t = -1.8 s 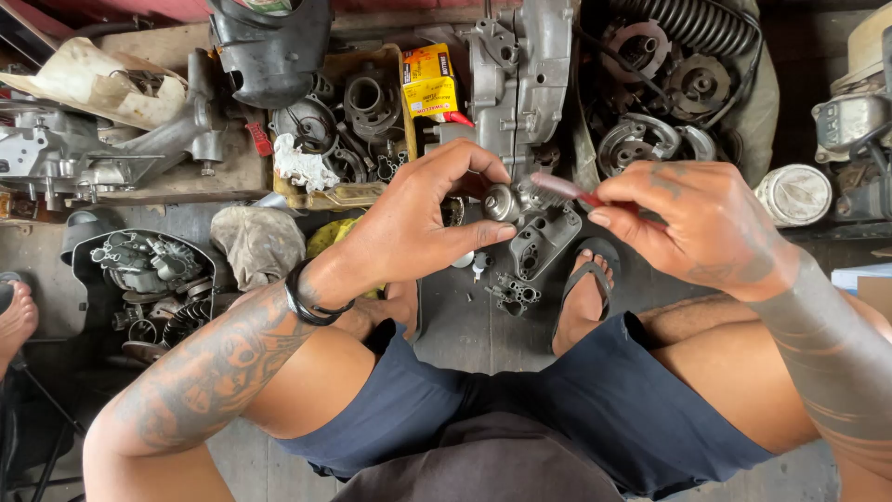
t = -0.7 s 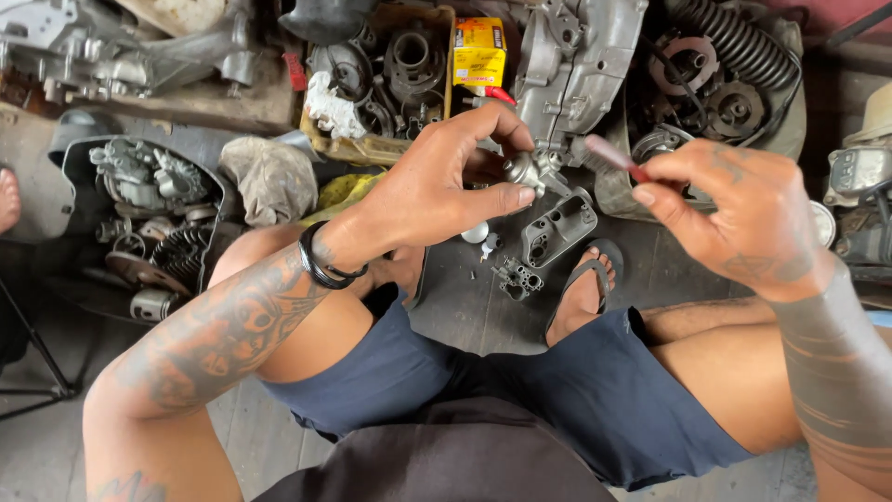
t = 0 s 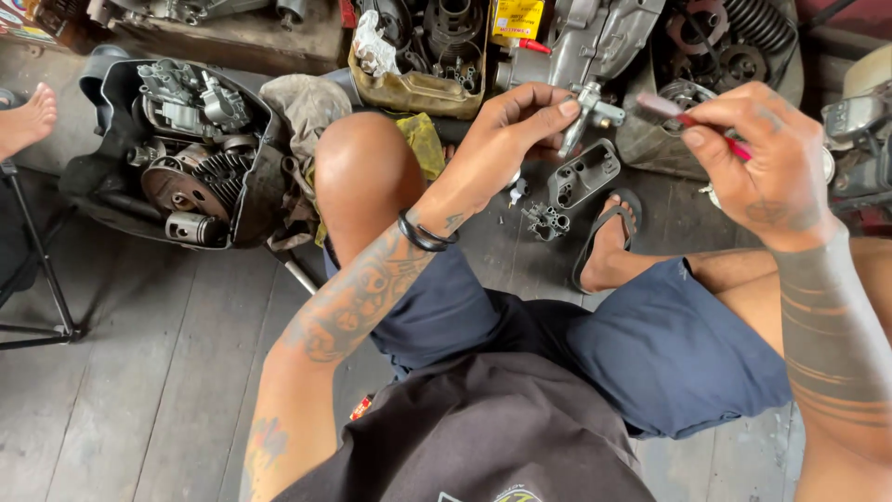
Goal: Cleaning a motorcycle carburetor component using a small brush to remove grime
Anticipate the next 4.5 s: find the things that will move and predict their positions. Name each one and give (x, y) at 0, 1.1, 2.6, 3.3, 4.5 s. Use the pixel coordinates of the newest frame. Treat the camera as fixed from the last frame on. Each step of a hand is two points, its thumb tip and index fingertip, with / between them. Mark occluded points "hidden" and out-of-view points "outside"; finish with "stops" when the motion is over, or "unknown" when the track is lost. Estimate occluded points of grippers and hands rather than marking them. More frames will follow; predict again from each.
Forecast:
small silver carburetor component: (588, 112) (580, 129) (586, 103) (598, 102) (655, 91)
red-handled toothbrush: (693, 125) (658, 165) (690, 152) (688, 158) (727, 118)
left hand: (564, 111)/(573, 112) (546, 137)/(558, 130) (550, 115)/(567, 92) (566, 116)/(582, 95) (622, 102)/(632, 89)
right hand: (688, 131)/(693, 115) (668, 177)/(662, 159) (686, 163)/(686, 146) (687, 166)/(689, 152) (732, 128)/(736, 107)

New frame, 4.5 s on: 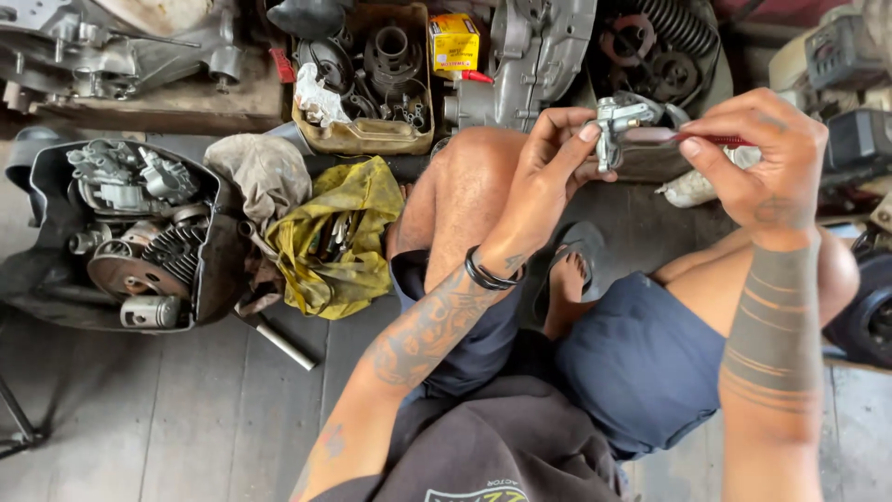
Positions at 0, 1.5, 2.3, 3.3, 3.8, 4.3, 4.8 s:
small silver carburetor component: (616, 123) (525, 82) (550, 89) (547, 98) stops
red-handled toothbrush: (683, 138) (635, 93) (593, 99) (588, 112) (580, 120) (584, 118) (588, 114)
left hand: (587, 136)/(594, 120) (507, 63)/(522, 57) (537, 94)/(538, 78) (531, 99)/(535, 84) (531, 100)/(532, 86) stops
right hand: (688, 146)/(689, 128) (639, 97)/(631, 100) (593, 104)/(589, 100) (589, 115)/(585, 112) (582, 125)/(578, 119) (586, 120)/(581, 117) (588, 119)/(586, 115)

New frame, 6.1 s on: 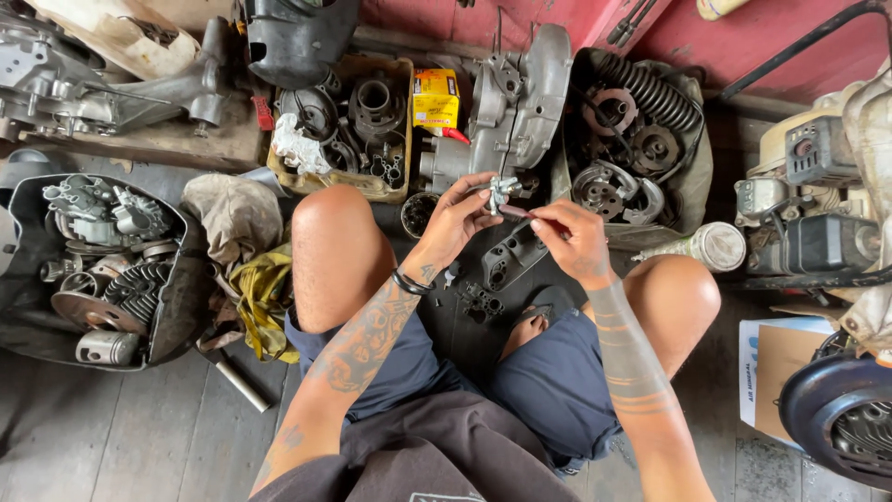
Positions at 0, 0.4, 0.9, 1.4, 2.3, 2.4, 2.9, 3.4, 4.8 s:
red-handled toothbrush: (537, 218) (542, 211) (539, 218) (546, 215) (544, 219) (547, 216) (545, 219) (552, 212) (554, 238)
left hand: (485, 191)/(494, 174) (486, 194)/(494, 175) (490, 191)/(499, 172) (496, 193)/(502, 172) (498, 197)/(503, 179) (497, 197)/(503, 179) (495, 197)/(502, 180) (498, 199)/(505, 181) (495, 208)/(506, 188)
right hand: (535, 221)/(532, 215) (543, 214)/(541, 211) (538, 224)/(536, 219) (544, 217)/(543, 220) (541, 218)/(541, 224) (546, 218)/(547, 222) (539, 219)/(540, 224) (549, 211)/(552, 219) (545, 239)/(552, 235)

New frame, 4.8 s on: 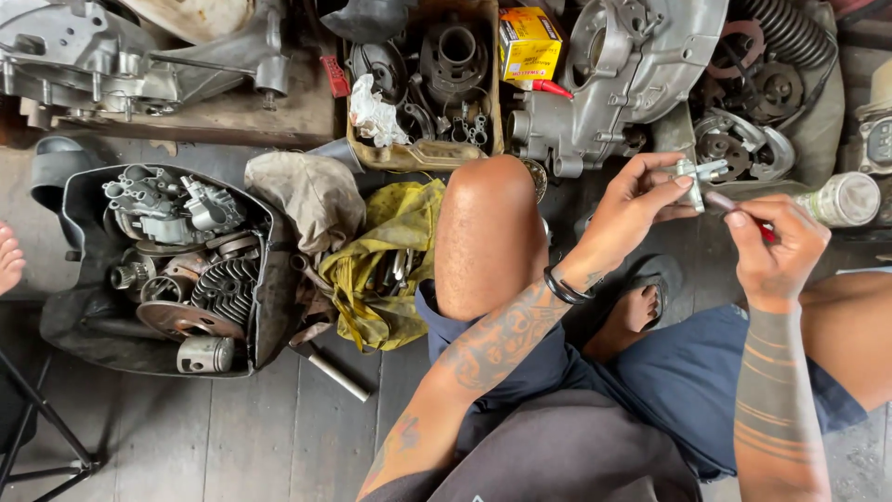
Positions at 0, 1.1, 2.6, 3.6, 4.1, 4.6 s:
small silver carburetor component: (695, 179) (691, 168) (697, 168) (705, 171) (701, 178) (691, 151)
red-handled toothbrush: (742, 215) (740, 205) (744, 201) (751, 189) (741, 215) (803, 163)
left hand: (679, 183)/(685, 158) (669, 174)/(677, 151) (679, 169)/(685, 142) (689, 177)/(696, 146) (685, 179)/(696, 153) (675, 155)/(680, 117)
right hand: (729, 216)/(737, 211) (735, 206)/(740, 198) (737, 199)/(737, 200) (743, 194)/(749, 188) (729, 219)/(733, 212) (798, 165)/(798, 156)

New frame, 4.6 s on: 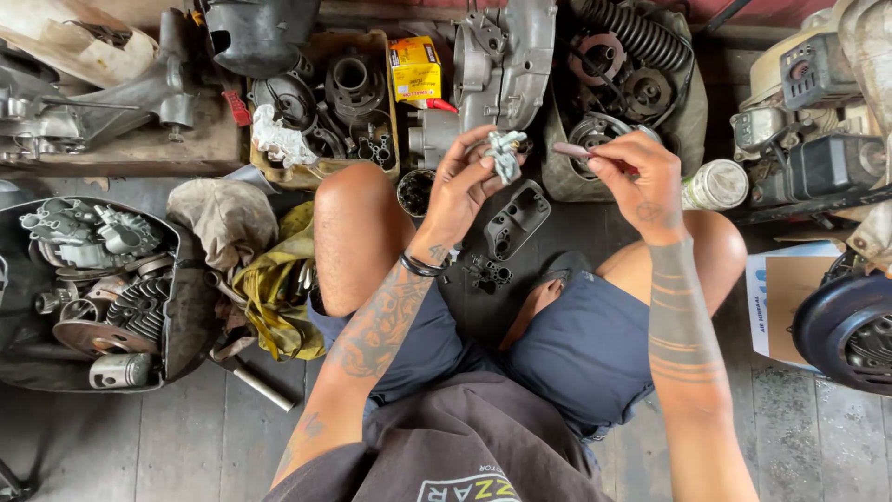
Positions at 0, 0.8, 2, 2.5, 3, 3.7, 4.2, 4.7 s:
small silver carburetor component: (505, 153) (516, 151) (514, 148) (512, 154) (513, 154) (511, 170) (514, 177) (506, 172)
red-handled toothbrush: (596, 158) (552, 176) (541, 175) (564, 156) (550, 173) (563, 159) (572, 154) (555, 174)
left hand: (489, 158)/(493, 126) (499, 155)/(503, 127) (498, 152)/(501, 130) (492, 160)/(497, 138) (496, 156)/(509, 134) (498, 158)/(513, 140) (502, 166)/(515, 140) (492, 161)/(507, 135)
right hand: (593, 159)/(592, 152) (547, 179)/(542, 170) (541, 175)/(534, 167) (559, 161)/(556, 152) (539, 179)/(537, 170) (554, 165)/(553, 154) (565, 160)/(562, 150) (547, 179)/(544, 168)

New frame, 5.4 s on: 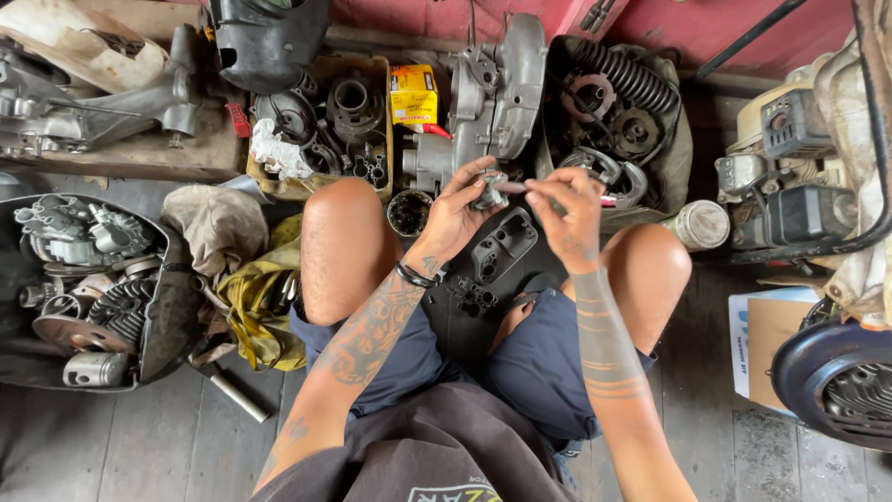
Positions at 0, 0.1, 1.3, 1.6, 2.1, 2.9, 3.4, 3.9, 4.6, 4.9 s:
red-handled toothbrush: (538, 190) (545, 182) (543, 182) (527, 194) (519, 198) (517, 203) (528, 196) (520, 204) (526, 196) (526, 200)
left hand: (480, 182)/(491, 158) (481, 182)/(491, 156) (483, 178)/(486, 164) (476, 174)/(477, 168) (473, 169)/(475, 166) (470, 167)/(483, 172) (473, 171)/(481, 174) (480, 175)/(490, 168) stops
right hand: (526, 193)/(525, 183) (539, 185)/(539, 174) (542, 189)/(539, 179) (523, 197)/(520, 189) (516, 204)/(512, 195) (513, 209)/(507, 199) (527, 201)/(522, 192) (518, 209)/(512, 202) (525, 201)/(521, 193) (524, 204)/(520, 196)

